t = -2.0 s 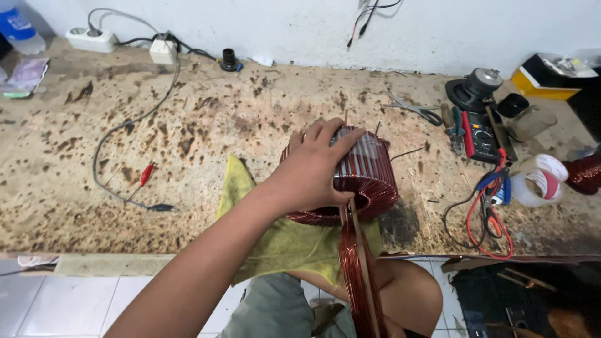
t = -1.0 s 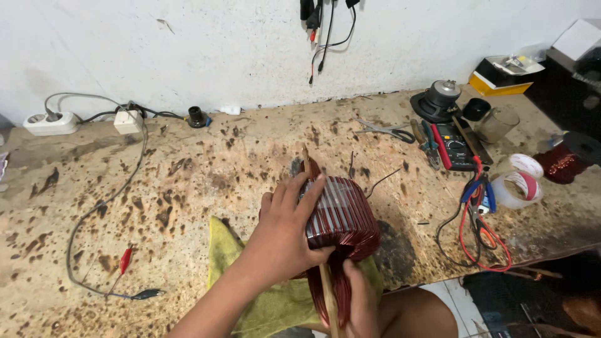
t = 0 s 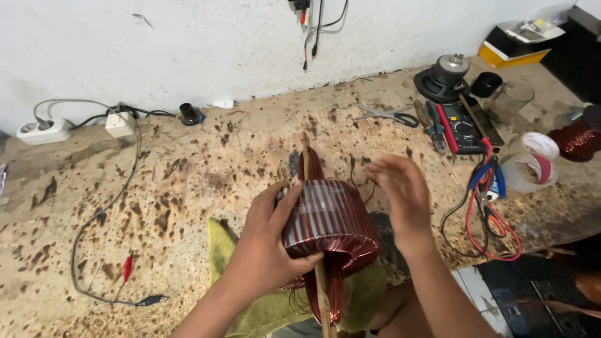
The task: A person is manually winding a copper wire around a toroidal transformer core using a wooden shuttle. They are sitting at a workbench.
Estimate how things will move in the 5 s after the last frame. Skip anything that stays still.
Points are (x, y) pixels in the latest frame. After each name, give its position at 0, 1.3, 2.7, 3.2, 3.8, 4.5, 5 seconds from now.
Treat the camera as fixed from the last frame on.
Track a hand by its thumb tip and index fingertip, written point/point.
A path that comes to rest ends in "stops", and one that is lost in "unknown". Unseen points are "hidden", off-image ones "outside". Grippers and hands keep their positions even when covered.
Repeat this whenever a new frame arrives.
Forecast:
wooden shuttle loaded with copper wire: (317, 235) (328, 149) stops
left hand: (322, 263)/(299, 186) (324, 273)/(308, 202) (326, 263)/(323, 205) (317, 249)/(323, 208) (315, 247)/(322, 208) (317, 247)/(324, 208) (314, 253)/(322, 208)
right hand: (379, 181)/(380, 167) (392, 150)/(372, 151) (310, 259)/(319, 270) (318, 271)/(322, 260) (321, 266)/(319, 259) (322, 270)/(315, 256) (321, 265)/(314, 255)

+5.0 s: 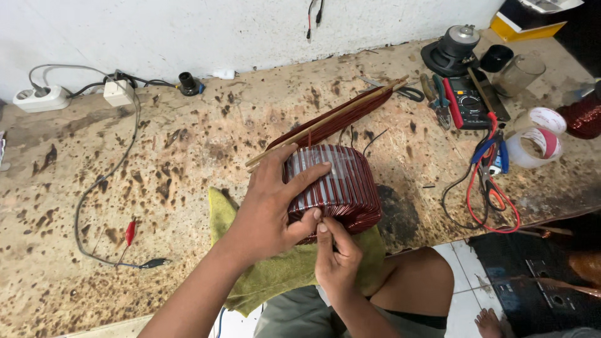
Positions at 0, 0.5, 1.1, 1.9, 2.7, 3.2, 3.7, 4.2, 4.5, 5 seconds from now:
copper-wound toroidal transformer core: (324, 191) (327, 192) (329, 193) (328, 191) (313, 188) (313, 187) (315, 187) (312, 188) (310, 188) (302, 185)
left hand: (317, 212)/(325, 168) (328, 215)/(326, 143) (330, 216)/(329, 143) (322, 230)/(316, 143) (317, 228)/(273, 134) (317, 224)/(286, 139) (308, 227)/(284, 146) (305, 229)/(279, 152) (306, 228)/(279, 154) (306, 220)/(275, 129)
right hand: (323, 229)/(315, 220) (320, 227)/(315, 219) (324, 228)/(316, 221) (323, 234)/(316, 228) (282, 140)/(285, 149) (285, 130)/(290, 143) (309, 148)/(308, 167) (310, 107)/(316, 106) (300, 141)/(299, 147) (302, 123)/(297, 129)

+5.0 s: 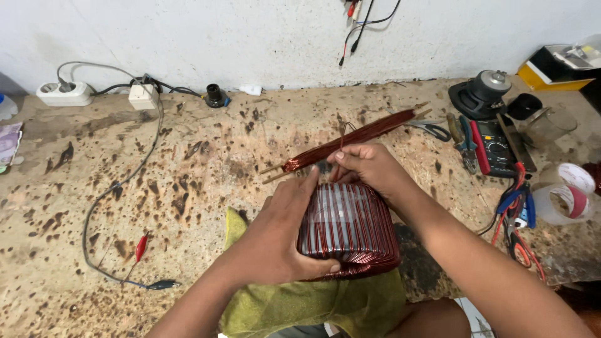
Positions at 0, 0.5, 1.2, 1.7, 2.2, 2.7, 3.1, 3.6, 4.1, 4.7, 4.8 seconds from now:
copper-wound toroidal transformer core: (338, 230) (340, 228) (347, 252) (335, 247) (336, 250) (345, 254) (331, 230) (335, 239) (342, 241) (350, 241) (350, 240)
left hand: (338, 268)/(315, 167) (337, 266)/(338, 178) (337, 293)/(332, 220) (341, 274)/(349, 257) (348, 276)/(355, 256) (352, 308)/(340, 205) (345, 269)/(334, 181) (347, 270)/(343, 201) (349, 271)/(343, 203) (351, 266)/(347, 200) (351, 267)/(348, 198)
right hand: (335, 158)/(327, 161) (344, 154)/(334, 145) (353, 191)/(343, 174) (381, 228)/(370, 219) (386, 235)/(373, 224) (368, 203)/(359, 201) (349, 198)/(337, 194) (359, 252)/(347, 248) (383, 329)/(363, 323) (360, 329)/(347, 320) (348, 312)/(342, 311)

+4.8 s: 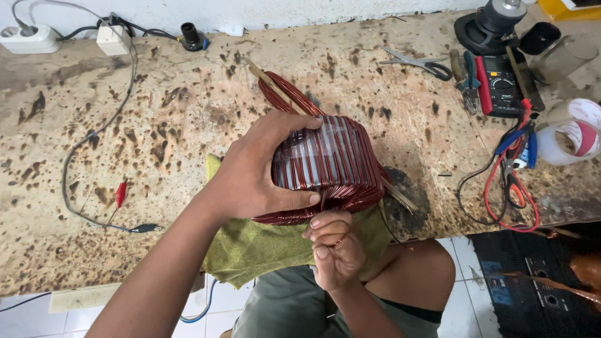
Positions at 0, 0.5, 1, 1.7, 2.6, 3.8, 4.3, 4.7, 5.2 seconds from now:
copper-wound toroidal transformer core: (319, 170) (324, 166) (322, 171) (320, 174) (312, 175) (306, 181) (308, 183) (314, 182) (314, 173)
wooden shuttle loaded with copper wire: (321, 131) (321, 131) (321, 131) (326, 130) (371, 50) hidden hidden hidden (316, 228)
left hand: (320, 199)/(317, 124) (335, 213)/(334, 107) (323, 209)/(335, 103) (318, 204)/(325, 108) (309, 199)/(312, 111) (303, 202)/(306, 114) (310, 202)/(314, 112) (321, 207)/(330, 117) (312, 209)/(312, 115)
right hand: (320, 246)/(315, 248) (310, 230)/(309, 226) (306, 233)/(302, 234) (379, 150)/(370, 137) (378, 137)/(401, 103) unknown

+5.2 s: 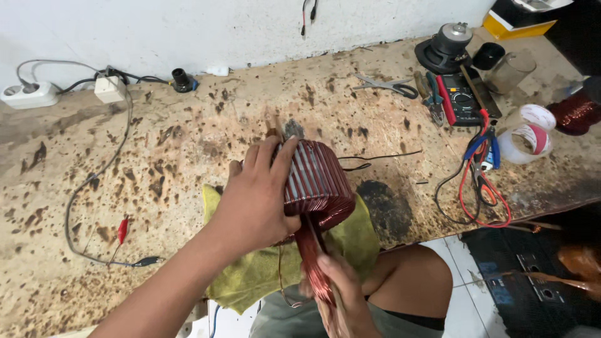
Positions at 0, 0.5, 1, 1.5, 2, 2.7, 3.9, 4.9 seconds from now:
copper-wound toroidal transformer core: (300, 190) (291, 185) (284, 181) (284, 182) (283, 183) (285, 182) (289, 185) (288, 227)
wooden shuttle loaded with copper wire: (308, 239) (278, 185) (288, 140) (290, 94) stops
left hand: (302, 222)/(293, 139) (284, 226)/(278, 139) (284, 231)/(269, 142) (284, 223)/(274, 141) (286, 224)/(266, 136) (291, 220)/(272, 138) (287, 225)/(268, 147) (287, 242)/(291, 229)
right hand: (323, 258)/(303, 265) (326, 124)/(333, 114) (291, 132)/(291, 135) (315, 84)/(303, 104) (291, 36)/(285, 36) (277, 80)/(269, 82) (266, 139)/(275, 151) (296, 187)/(290, 203)

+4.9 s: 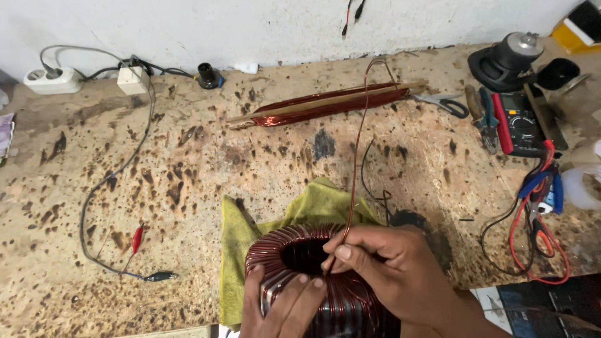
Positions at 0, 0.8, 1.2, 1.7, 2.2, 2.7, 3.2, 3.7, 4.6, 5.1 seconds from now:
copper-wound toroidal transformer core: (319, 280) (317, 287) (318, 294) (318, 289) (319, 291) (318, 266) (299, 232) (299, 241) (308, 240) (315, 234)
left hand: (317, 298)/(322, 283) (327, 336)/(322, 321) (303, 328)/(311, 311) (311, 327)/(320, 315) (312, 332)/(323, 327) (323, 321)/(294, 223) (303, 267)/(263, 176) (304, 270)/(266, 168) (309, 270)/(300, 180) (324, 268)/(306, 178)
right hand: (337, 248)/(326, 260) (337, 273)/(328, 278) (330, 235)/(323, 232) (338, 276)/(328, 273) (342, 284)/(331, 288) (309, 214)/(304, 211) (282, 177)/(289, 183) (289, 206)/(286, 191) outside outside

